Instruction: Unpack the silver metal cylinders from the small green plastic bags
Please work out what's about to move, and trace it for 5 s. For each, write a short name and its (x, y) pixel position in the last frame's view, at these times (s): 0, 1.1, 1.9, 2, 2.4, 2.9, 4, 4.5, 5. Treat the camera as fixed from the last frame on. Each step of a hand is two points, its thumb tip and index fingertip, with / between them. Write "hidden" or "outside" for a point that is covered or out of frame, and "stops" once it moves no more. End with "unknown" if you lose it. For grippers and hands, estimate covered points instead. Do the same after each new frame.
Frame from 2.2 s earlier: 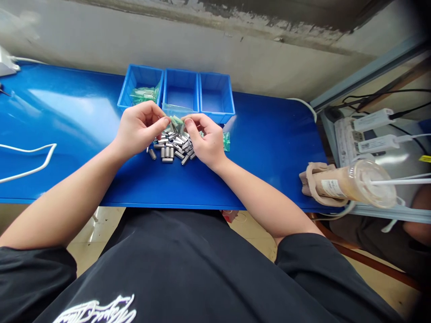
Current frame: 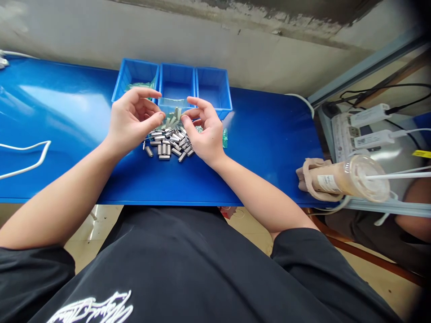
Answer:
small green plastic bag of metal cylinders: (174, 112) (173, 105) (174, 109) (173, 111) (173, 112) (174, 107) (174, 124) (172, 119) (171, 111)
left hand: (171, 116)/(159, 100) (168, 111)/(163, 108) (169, 114)/(160, 108) (169, 114)/(160, 109) (167, 111)/(161, 109) (165, 111)/(162, 110) (171, 119)/(169, 113) (169, 113)/(165, 111) (164, 111)/(160, 112)
right hand: (181, 114)/(184, 99) (185, 112)/(178, 115) (184, 116)/(185, 104) (183, 116)/(183, 106) (184, 115)/(180, 113) (187, 115)/(180, 112) (180, 116)/(184, 109) (180, 115)/(179, 115) (179, 117)/(175, 114)

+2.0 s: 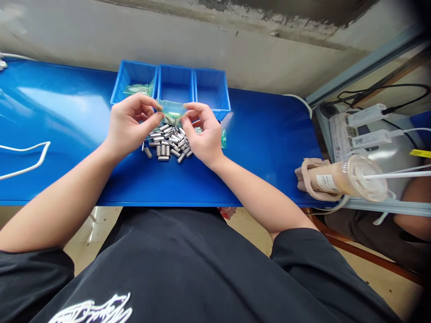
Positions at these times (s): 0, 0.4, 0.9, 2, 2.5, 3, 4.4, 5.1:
small green plastic bag of metal cylinders: (172, 112) (172, 114) (173, 108) (173, 125) (171, 120) (170, 112) (174, 112) (172, 115)
left hand: (168, 115)/(159, 110) (166, 112)/(160, 110) (164, 113)/(161, 111) (170, 120)/(168, 114) (168, 114)/(164, 112) (163, 113)/(159, 114) (170, 115)/(165, 112) (171, 118)/(167, 112)
right hand: (182, 117)/(182, 107) (183, 116)/(178, 115) (186, 116)/(178, 113) (179, 118)/(183, 110) (179, 117)/(178, 116) (178, 119)/(174, 115) (178, 119)/(178, 104) (180, 117)/(176, 114)

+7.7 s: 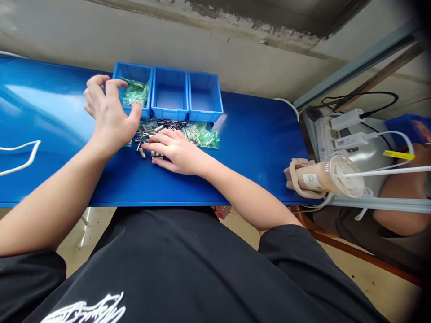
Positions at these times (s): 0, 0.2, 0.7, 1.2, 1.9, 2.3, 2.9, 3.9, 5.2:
silver metal cylinder: hidden hidden hidden hidden (157, 139) (163, 127) (163, 122) stops
left hand: (138, 108)/(126, 84) (140, 105)/(128, 85) (134, 97)/(134, 93) (138, 100)/(144, 100) (146, 105)/(148, 106) (164, 130)/(165, 126) (165, 126)/(163, 121) stops
right hand: (154, 157)/(141, 145) (153, 158)/(144, 150) (154, 157)/(149, 151) (156, 157)/(156, 156) (156, 141)/(153, 137) (163, 128)/(165, 126) (166, 125)/(165, 121) stops

